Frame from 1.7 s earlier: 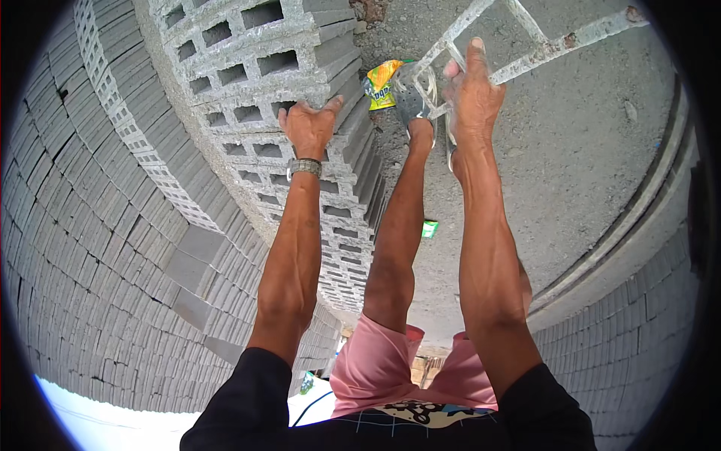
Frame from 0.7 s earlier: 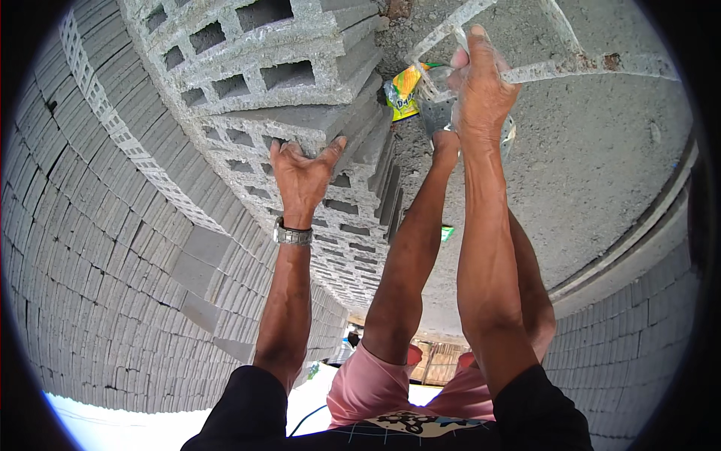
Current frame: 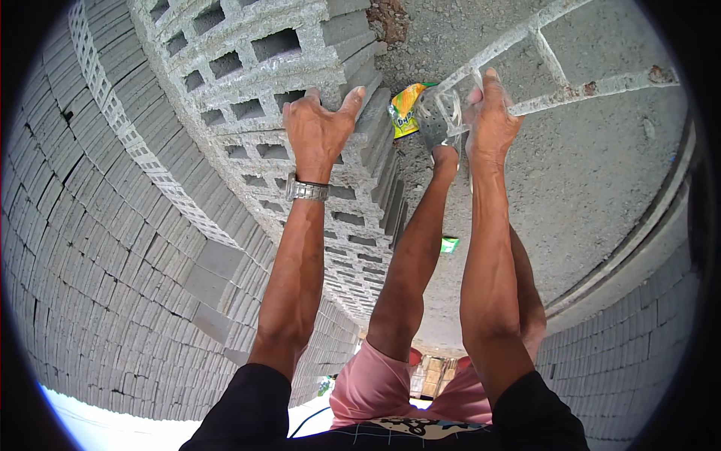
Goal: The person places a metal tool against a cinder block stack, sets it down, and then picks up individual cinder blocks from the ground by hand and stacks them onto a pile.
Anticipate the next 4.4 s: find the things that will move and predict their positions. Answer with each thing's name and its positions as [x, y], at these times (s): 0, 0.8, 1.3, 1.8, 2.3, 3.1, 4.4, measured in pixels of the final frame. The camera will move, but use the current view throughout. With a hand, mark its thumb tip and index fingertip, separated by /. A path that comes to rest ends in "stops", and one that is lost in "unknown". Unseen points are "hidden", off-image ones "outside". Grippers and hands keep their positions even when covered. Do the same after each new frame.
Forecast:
ladder-shaped metal tool: [530, 65] [428, 21] [426, 25] [410, 14] [571, 32] outside outside
gray three-hole cinder block: [225, 64] [225, 64] [225, 64] [225, 64] [225, 64] [211, 75] [222, 66]
left hand: [356, 98]/[323, 109] [332, 119]/[297, 142] [335, 114]/[304, 140] [339, 114]/[298, 142] [351, 99]/[327, 94] [313, 63]/[281, 88] [333, 63]/[285, 89]
right hand: [489, 73]/[476, 91] [420, 28]/[412, 52] [412, 51]/[411, 72] [396, 15]/[396, 40] [522, 45]/[509, 66] outside outside

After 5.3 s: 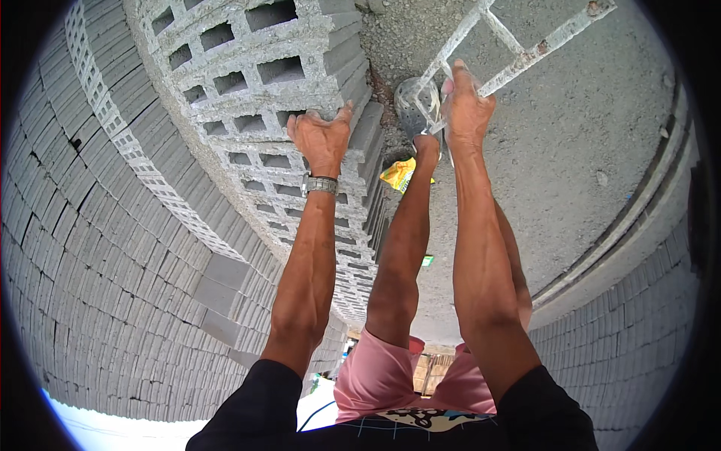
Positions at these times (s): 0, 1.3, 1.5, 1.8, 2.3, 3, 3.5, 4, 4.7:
ladder-shaped metal tool: [496, 45] [122, 162] [160, 101] [165, 63] [487, 38] [429, 26] [511, 37] [475, 2] outside
gray three-hole cinder block: [249, 123] [267, 105] [263, 100] [261, 115] [249, 127] [233, 135] [245, 120] stops
gray three-hole cinder block: [230, 82] [230, 82] [230, 82] [230, 82] [230, 82] [230, 82] [230, 82] [218, 91] [212, 89]
left hand: [354, 102]/[324, 128] [365, 104]/[355, 107] [360, 100]/[355, 101] [365, 110]/[349, 114] [351, 121]/[325, 135] [325, 140]/[290, 165] [327, 111]/[299, 106] [316, 78]/[288, 105] [309, 84]/[272, 111]
right hand: [458, 63]/[447, 84] [114, 164]/[154, 153] [184, 111]/[221, 110] [174, 63]/[225, 82] [446, 55]/[427, 74] [404, 46]/[392, 69] [473, 49]/[457, 68] outside/[435, 14] outside

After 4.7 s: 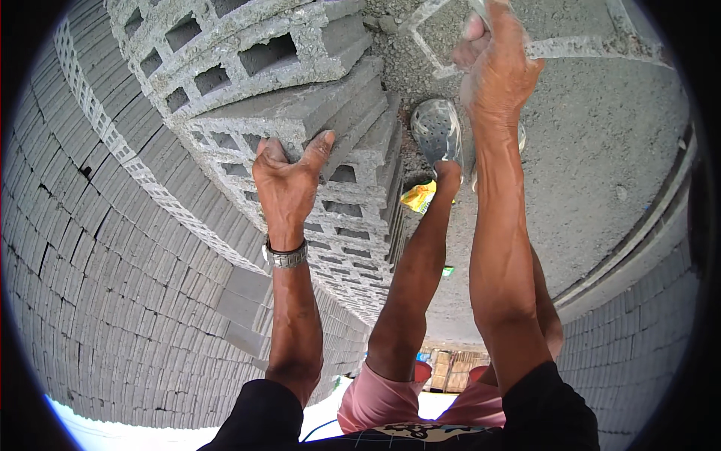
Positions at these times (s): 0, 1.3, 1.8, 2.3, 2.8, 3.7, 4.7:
ladder-shaped metal tool: [535, 25] [400, 19] [544, 67] [624, 47] outside outside hidden
gray three-hole cinder block: [224, 140] [229, 139] [254, 131] [244, 127] stops
gray three-hole cinder block: [211, 79] [211, 79] [211, 79] [211, 79] [206, 90] [189, 69] [159, 3]
gray three-hole cinder block: [182, 32] [182, 32] [182, 32] [182, 32] [182, 32] [182, 32] [196, 39]
left hand: [329, 136]/[292, 169] [342, 134]/[304, 168] [384, 113]/[348, 132] [354, 85]/[314, 91] [326, 69]/[301, 97] [320, 76]/[273, 107] outside/[297, 17]
right hand: [495, 12]/[473, 31] [404, 32]/[406, 53] [519, 105]/[503, 129] [588, 79]/[564, 109] outside outside outside

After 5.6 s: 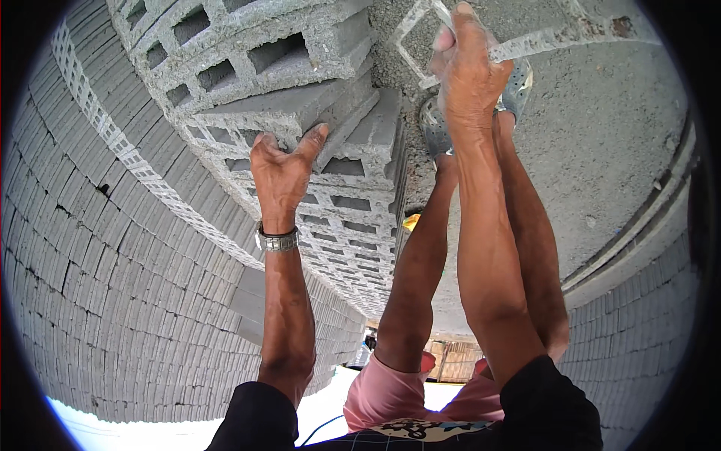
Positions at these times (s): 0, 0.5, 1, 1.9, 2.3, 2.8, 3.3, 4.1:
ladder-shaped metal tool: [513, 23] [530, 30] [539, 35] [446, 17] outside outside hidden [38, 154]
gray three-hole cinder block: [220, 135] [220, 132] [221, 132] [223, 129] [250, 124] stops
gray three-hole cinder block: [215, 74] [215, 74] [215, 74] [215, 74] [215, 74] [217, 75] [225, 80] [255, 52]
left hand: [323, 127]/[297, 146] [322, 127]/[292, 144] [331, 125]/[293, 138] [329, 121]/[293, 149] [365, 119]/[323, 123] [353, 31]/[315, 64] [360, 57]/[327, 84] [369, 29]/[366, 35]
right hand: [452, 13]/[434, 43] [478, 13]/[455, 37] [480, 13]/[456, 37] [431, 25]/[418, 52] [477, 11]/[462, 30] [547, 4]/[531, 30] outside [44, 152]/[73, 140]

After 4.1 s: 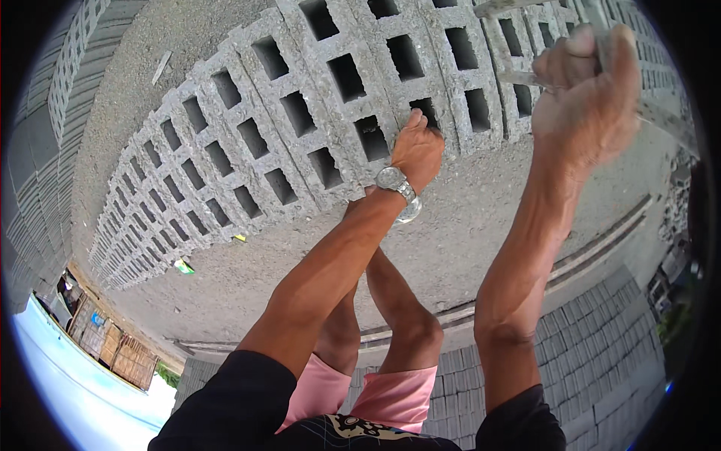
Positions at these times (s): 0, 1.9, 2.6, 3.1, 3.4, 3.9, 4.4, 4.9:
ladder-shaped metal tool: [603, 56] outside hidden [546, 16] [605, 77] [640, 113] [620, 144] [611, 104]

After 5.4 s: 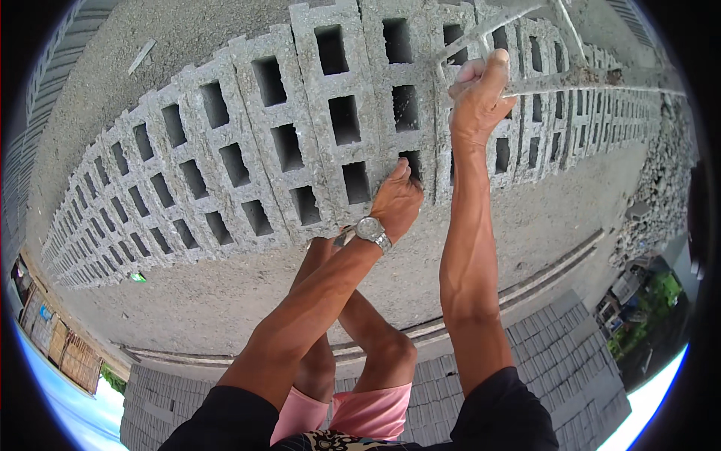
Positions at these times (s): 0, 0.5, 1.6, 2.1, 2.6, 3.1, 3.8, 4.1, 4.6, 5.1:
ladder-shaped metal tool: [541, 54] [640, 62] [457, 259] [451, 263] [446, 229] [439, 248] [478, 262] [461, 187] [468, 199] [483, 268]
gray three-hole cinder block: [404, 107] [402, 110] [418, 117] [445, 152] stops
gray three-hole cinder block: [453, 104] [453, 104] [453, 104] [453, 104] [453, 104] [453, 104] [471, 108] [462, 111] [474, 121] [499, 156]
left hand: [402, 193]/[397, 188] [407, 192]/[402, 192] [384, 187]/[374, 174] [391, 181]/[391, 177] [390, 178]/[393, 171] [392, 195]/[389, 161] [443, 184]/[448, 178] [435, 181]/[440, 174] [440, 188]/[439, 179] [480, 198]/[482, 172]
right hand: [496, 51]/[463, 72] [627, 29]/[593, 38] [445, 250]/[428, 240] [452, 250]/[441, 238] [443, 223]/[428, 217] [430, 237]/[417, 234] [487, 244]/[475, 234] [450, 194]/[432, 190] [462, 197]/[446, 194] [470, 255]/[462, 253]

